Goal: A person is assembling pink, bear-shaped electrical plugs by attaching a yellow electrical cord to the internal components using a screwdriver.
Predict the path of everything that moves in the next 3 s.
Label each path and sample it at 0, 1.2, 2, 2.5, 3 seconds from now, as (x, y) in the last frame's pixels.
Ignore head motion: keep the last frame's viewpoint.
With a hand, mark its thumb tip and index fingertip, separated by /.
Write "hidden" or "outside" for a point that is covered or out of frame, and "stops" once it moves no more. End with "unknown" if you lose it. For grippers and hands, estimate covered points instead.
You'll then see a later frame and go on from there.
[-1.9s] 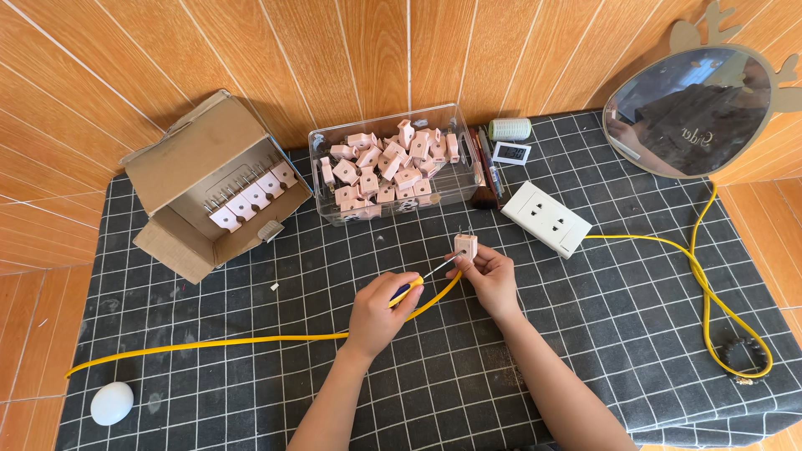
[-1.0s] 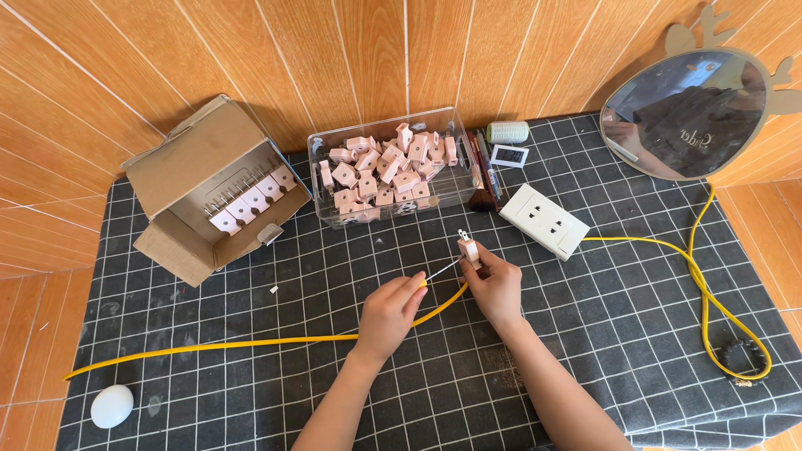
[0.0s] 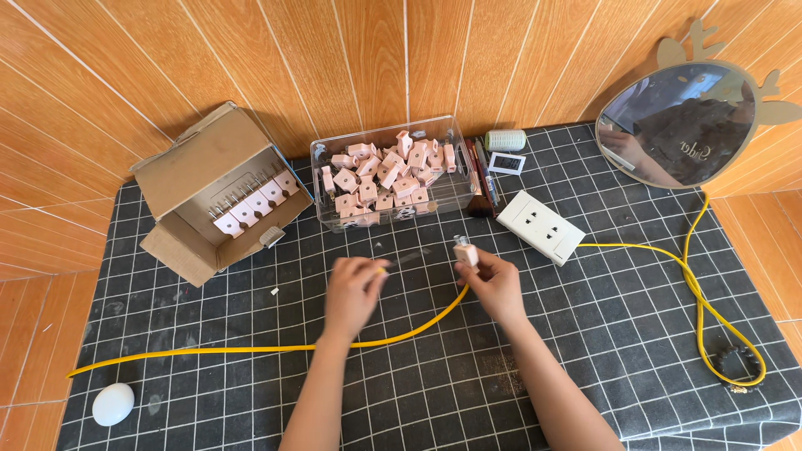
yellow-handled screwdriver: (383, 268) (351, 271) stops
pink plug with yellow cord: (466, 256) (448, 312) (439, 300) (423, 285) (422, 285)
white socket box with yellow cord: (540, 227) (540, 227) (485, 252) (438, 288) (436, 289)
left hand: (382, 274)/(388, 265) (458, 320)/(450, 296) (441, 312)/(435, 291) (434, 291)/(429, 273) (434, 319)/(415, 255)
right hand: (457, 266)/(463, 250) (447, 288)/(454, 304) (484, 283)/(502, 224) (440, 320)/(436, 257) (438, 320)/(441, 251)

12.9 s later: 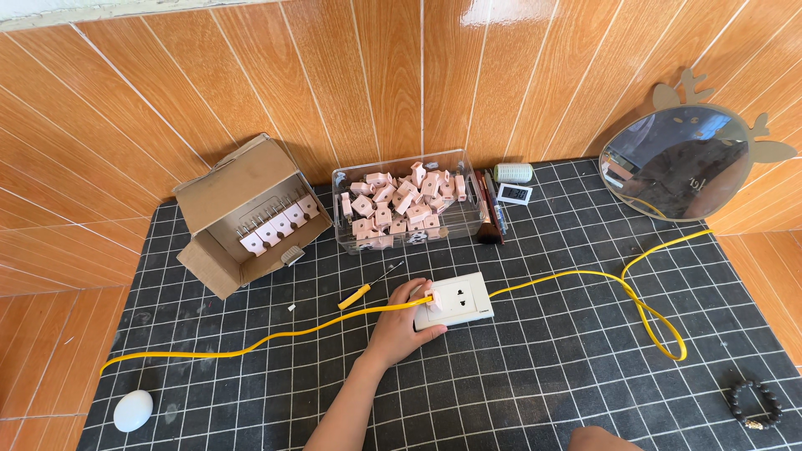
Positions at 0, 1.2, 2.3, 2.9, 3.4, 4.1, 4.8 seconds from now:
pink plug with yellow cord: (432, 299) hidden (466, 296) stops
right hand: outside/(502, 442) (416, 389)/(406, 317) (450, 309)/(452, 297) (450, 335)/(463, 264) (451, 332)/(460, 268) stops

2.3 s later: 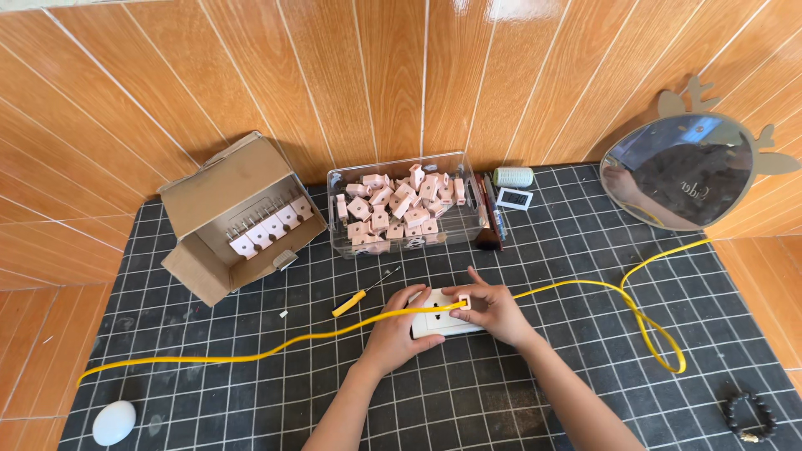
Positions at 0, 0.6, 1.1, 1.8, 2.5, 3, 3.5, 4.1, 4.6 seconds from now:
right hand: (448, 315)/(450, 302) (447, 342)/(462, 269) (448, 338)/(458, 273) (449, 337)/(454, 278) (449, 337)/(457, 274) (450, 337)/(456, 278) (450, 337)/(455, 280) (450, 337)/(451, 285) (450, 337)/(450, 288)

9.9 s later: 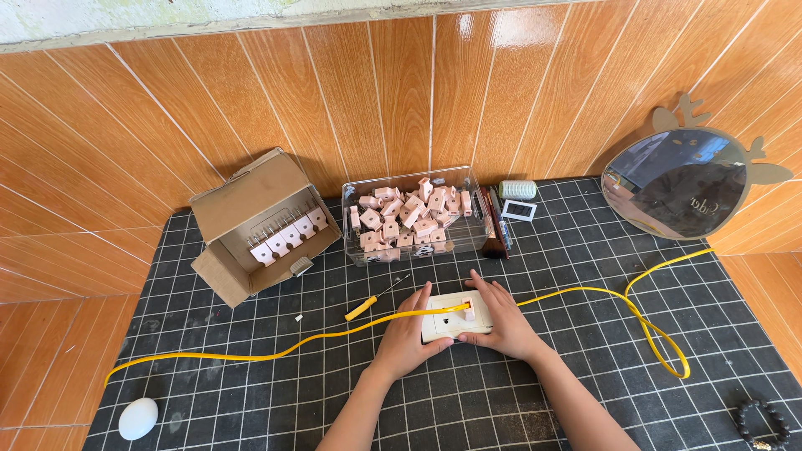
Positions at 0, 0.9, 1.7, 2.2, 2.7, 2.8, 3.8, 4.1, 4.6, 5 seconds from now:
pink plug with yellow cord: (469, 308) (469, 308) (469, 308) (469, 308) (469, 308) (469, 308) (469, 308) (455, 323) (444, 310) (451, 311)
white socket box with yellow cord: (456, 316) (456, 316) (455, 316) (455, 316) (455, 316) (455, 317) (456, 316) (448, 319) (539, 292) (569, 275)
left hand: (451, 342)/(431, 285) (450, 341)/(434, 289) (449, 341)/(436, 293) (450, 342)/(435, 290) (450, 340)/(436, 290) (450, 340)/(437, 294) (449, 341)/(436, 294) (461, 337)/(453, 308) (442, 328)/(440, 304) (449, 329)/(449, 306)
right hand: (458, 339)/(469, 273) (458, 339)/(460, 286) (458, 339)/(460, 285) (457, 340)/(463, 282) (457, 339)/(461, 281) (457, 338)/(458, 287) (458, 339)/(460, 288) (448, 345)/(454, 295) (530, 317)/(565, 277) (540, 288)/(575, 266)

